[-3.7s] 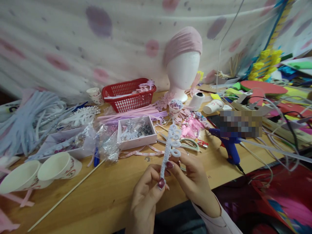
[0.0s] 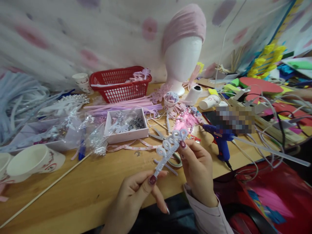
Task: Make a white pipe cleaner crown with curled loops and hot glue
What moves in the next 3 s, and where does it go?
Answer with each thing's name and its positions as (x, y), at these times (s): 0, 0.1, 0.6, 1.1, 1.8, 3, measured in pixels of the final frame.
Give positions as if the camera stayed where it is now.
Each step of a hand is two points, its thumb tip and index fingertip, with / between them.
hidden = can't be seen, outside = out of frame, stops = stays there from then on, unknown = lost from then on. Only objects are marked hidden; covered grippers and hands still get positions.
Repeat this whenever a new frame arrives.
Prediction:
white pipe cleaner piece with curled loops: (169, 150) (168, 149) (163, 149) (134, 139) (144, 136) (141, 145)
short white pipe cleaner piece: (169, 168) (169, 168) (169, 168) (169, 168) (163, 166) (158, 163)
left hand: (157, 171)/(166, 176) (154, 169)/(164, 178) (143, 166)/(150, 184) (119, 166)/(126, 171) (144, 164)/(151, 168) (116, 158)/(119, 160)
right hand: (179, 143)/(176, 147) (178, 143)/(174, 146) (174, 147)/(173, 154) (197, 137)/(192, 139) (163, 157)/(154, 157) (162, 160)/(161, 169)

